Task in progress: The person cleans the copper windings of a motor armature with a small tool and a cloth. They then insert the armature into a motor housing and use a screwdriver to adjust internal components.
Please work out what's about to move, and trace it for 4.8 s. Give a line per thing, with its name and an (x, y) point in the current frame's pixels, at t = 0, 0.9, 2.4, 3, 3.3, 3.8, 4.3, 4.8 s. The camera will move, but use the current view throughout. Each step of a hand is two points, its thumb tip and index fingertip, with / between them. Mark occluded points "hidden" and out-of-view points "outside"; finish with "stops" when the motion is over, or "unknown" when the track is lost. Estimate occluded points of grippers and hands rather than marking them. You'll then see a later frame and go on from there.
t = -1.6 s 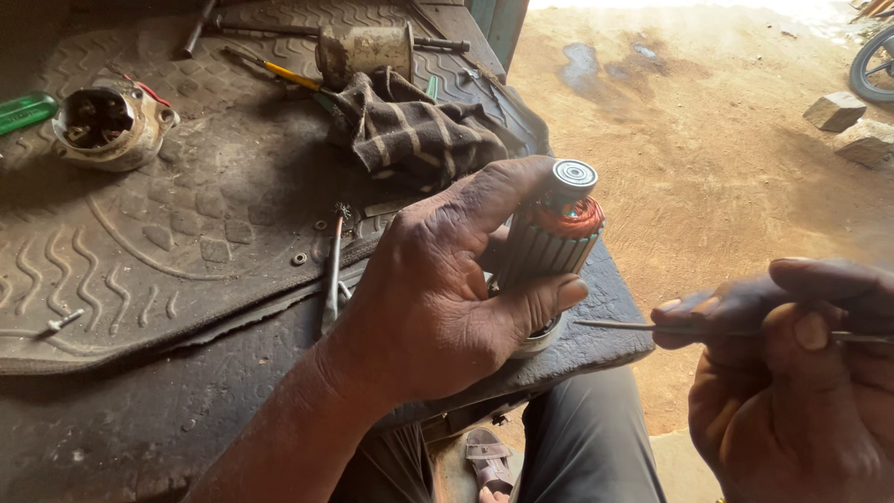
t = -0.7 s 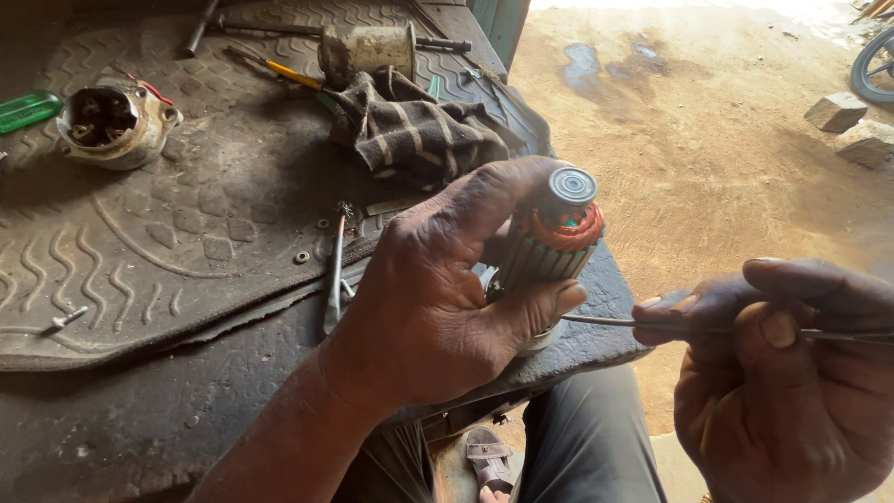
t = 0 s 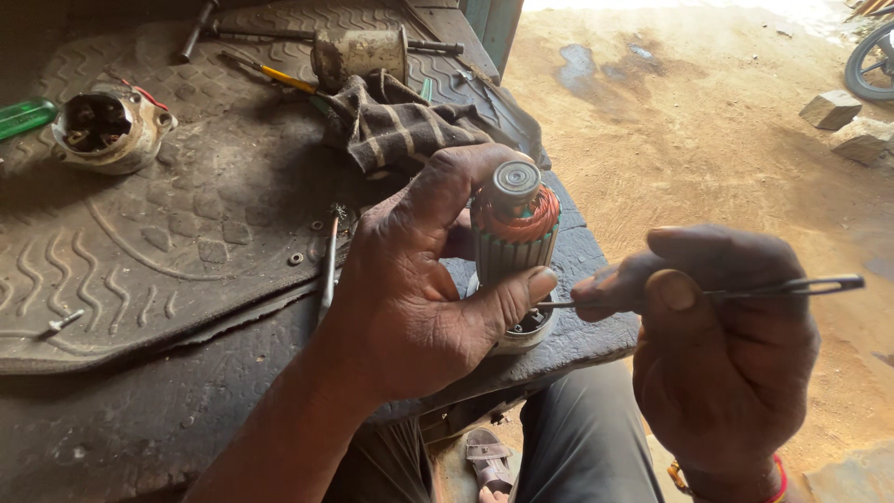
motor armature with copper windings: (515, 240) (516, 241) (478, 175) (546, 225) (561, 231) (565, 233) (552, 192) (547, 196)
thin metal pick with loop end: (703, 296) (674, 247) (817, 222) (703, 286) (670, 311) (620, 275) (660, 321) (713, 381)
round metal motor end housing: (520, 324) (520, 324) (520, 324) (520, 324) (520, 324) (530, 315) (519, 293) (519, 293)
left hand: (558, 272)/(528, 163) (550, 275)/(526, 164) (517, 212)/(471, 98) (578, 269)/(549, 160) (589, 277)/(573, 161) (606, 272)/(583, 163) (585, 245)/(588, 164) (575, 257)/(587, 160)
right hand: (678, 281)/(674, 250) (631, 237)/(627, 197) (740, 231)/(722, 203) (615, 304)/(610, 279) (591, 319)/(604, 279) (545, 331)/(574, 246) (608, 283)/(598, 249) (724, 380)/(713, 343)

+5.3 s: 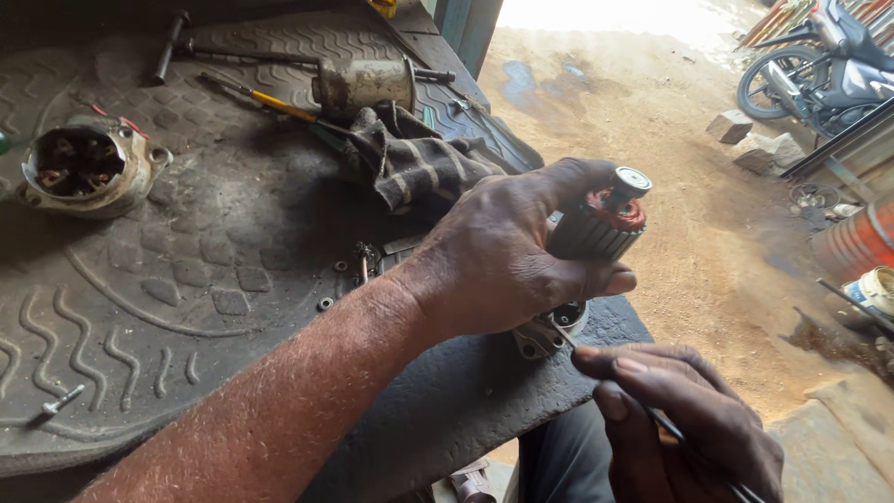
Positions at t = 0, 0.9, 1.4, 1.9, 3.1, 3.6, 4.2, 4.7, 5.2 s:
thin metal pick with loop end: (657, 418) hidden hidden hidden (565, 329) (562, 327) (554, 336) (580, 257) (602, 191)
left hand: (634, 290)/(628, 189) (635, 301)/(640, 208) (629, 301)/(638, 204) (632, 304)/(640, 209) (638, 300)/(644, 212) (636, 297)/(636, 208) stops
right hand: (609, 380)/(632, 363) (545, 384)/(537, 337) (566, 391)/(544, 349) (555, 391)/(539, 350) (587, 399)/(580, 359) (581, 381)/(582, 358) (542, 386)/(546, 346) (493, 389)/(484, 321) (745, 251)/(731, 232)

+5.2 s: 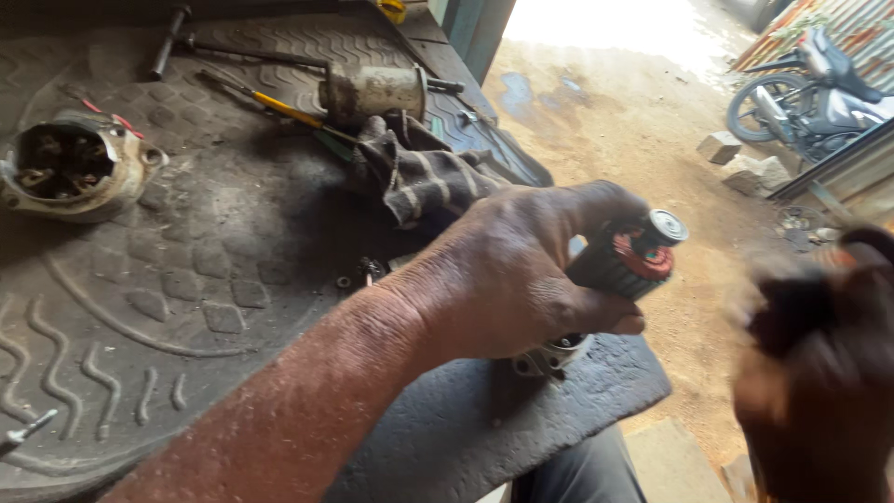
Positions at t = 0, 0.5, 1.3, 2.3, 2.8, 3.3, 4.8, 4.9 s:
thin metal pick with loop end: (614, 219) (632, 162) (587, 161) (616, 178) (617, 174) (611, 173) (643, 218) (641, 218)
left hand: (643, 337)/(650, 237) (641, 331)/(656, 217) (636, 335)/(651, 215) (630, 329)/(640, 260) (629, 323)/(648, 256) (620, 326)/(637, 247) (629, 326)/(671, 231) (633, 327)/(675, 230)
right hand: (752, 284)/(737, 263) (623, 181)/(582, 156) (591, 246)/(545, 191) (600, 224)/(573, 216) (613, 214)/(577, 204) (611, 210)/(570, 212) (632, 220)/(609, 208) (632, 217)/(606, 210)

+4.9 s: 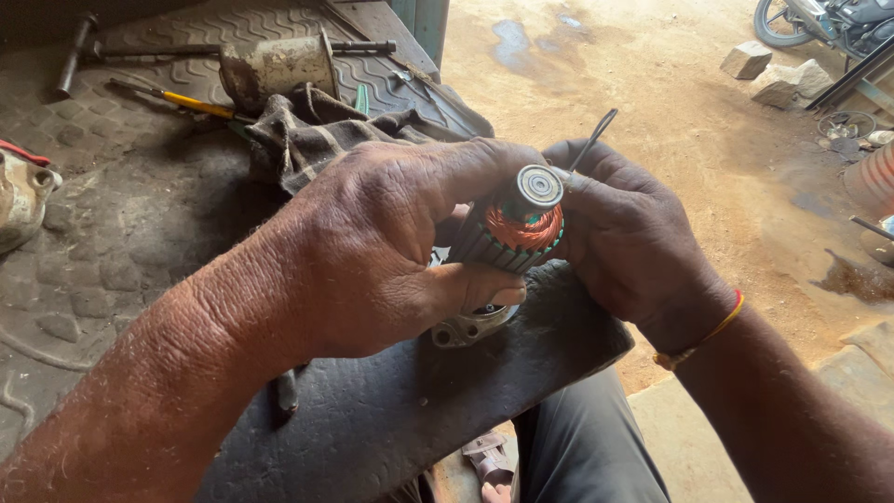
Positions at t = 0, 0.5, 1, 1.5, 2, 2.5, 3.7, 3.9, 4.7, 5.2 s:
thin metal pick with loop end: (573, 168) (594, 187) (563, 166) (614, 229) (680, 312) (653, 289) (650, 302) (638, 283) (633, 267) (629, 269)
left hand: (524, 300)/(561, 181) (523, 305)/(553, 187) (522, 298)/(555, 181) (524, 302)/(542, 170) (524, 311)/(544, 173) (528, 312)/(543, 187) (525, 314)/(542, 181) (525, 310)/(541, 179) (524, 308)/(550, 189) (526, 319)/(546, 186)
right hand: (561, 168)/(535, 165) (579, 184)/(550, 185) (550, 172)/(521, 168) (611, 180)/(610, 151) (630, 308)/(628, 289) (632, 290)/(618, 267) (620, 294)/(603, 278) (624, 276)/(604, 256) (621, 261)/(593, 245) (619, 262)/(590, 245)

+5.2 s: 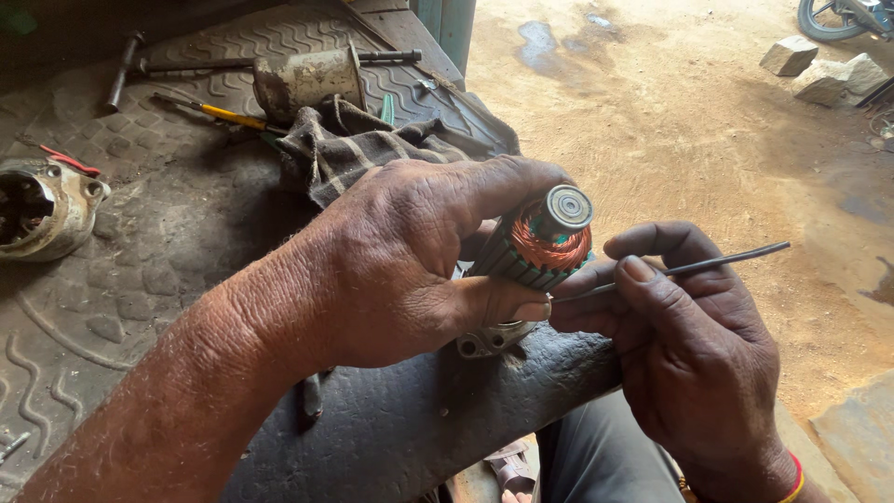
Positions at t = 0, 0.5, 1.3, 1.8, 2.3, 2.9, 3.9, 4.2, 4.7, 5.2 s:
motor armature with copper windings: (539, 246) (543, 244) (539, 254) (548, 256) (555, 259) (550, 257) (556, 238) (568, 226) (574, 228) (571, 235)
thin metal pick with loop end: (659, 274) (693, 263) (701, 252) (564, 306) (658, 266) (556, 282) (686, 268) (719, 264) (737, 329) (710, 323)
left hand: (548, 323)/(572, 188) (553, 322)/(583, 194) (545, 289)/(560, 199) (438, 224)/(495, 264) (499, 264)/(535, 239) (518, 267)/(545, 228) (554, 289)/(582, 185) (568, 302)/(605, 179) (572, 303)/(606, 184) (571, 313)/(606, 183)
right hand: (648, 266)/(618, 248) (697, 251)/(676, 221) (689, 251)/(683, 225) (630, 290)/(641, 299) (665, 269)/(641, 266) (620, 319)/(610, 297) (643, 278)/(655, 260) (707, 270)/(724, 266) (687, 327)/(713, 308) (650, 326)/(668, 307)

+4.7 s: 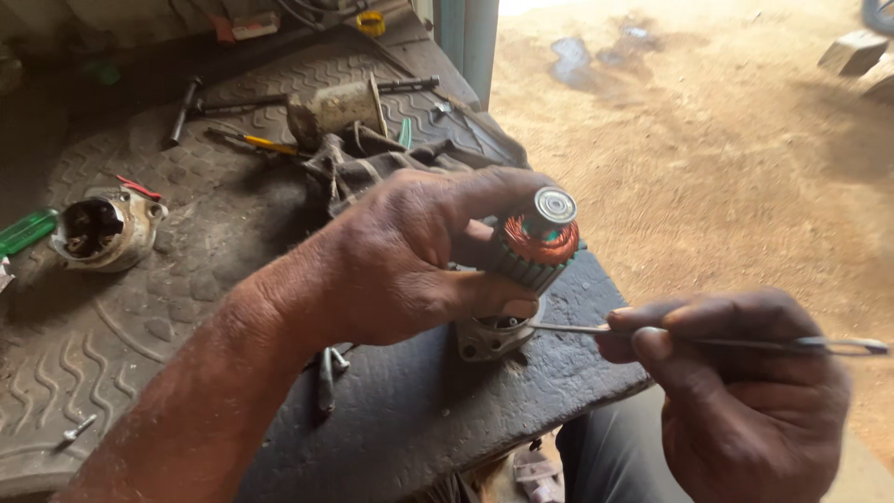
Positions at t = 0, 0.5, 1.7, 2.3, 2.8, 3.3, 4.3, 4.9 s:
motor armature with copper windings: (535, 249) (530, 255) (523, 259) (525, 264) (527, 255) (520, 262) (539, 264) (537, 263)
thin metal pick with loop end: (705, 341) (678, 335) (647, 295) (644, 282) (696, 386) (520, 378) hidden hidden
left hand: (532, 315)/(564, 210) (529, 323)/(561, 210) (527, 326)/(556, 210) (527, 327)/(553, 208) (521, 320)/(548, 200) (512, 338)/(550, 209) (515, 344)/(560, 235) (518, 337)/(558, 237)
right hand: (661, 340)/(681, 321) (625, 339)/(639, 320) (622, 301)/(613, 292) (623, 292)/(613, 284) (614, 357)/(629, 349) (551, 408)/(555, 387) (507, 399)/(473, 371) (600, 400)/(595, 369)

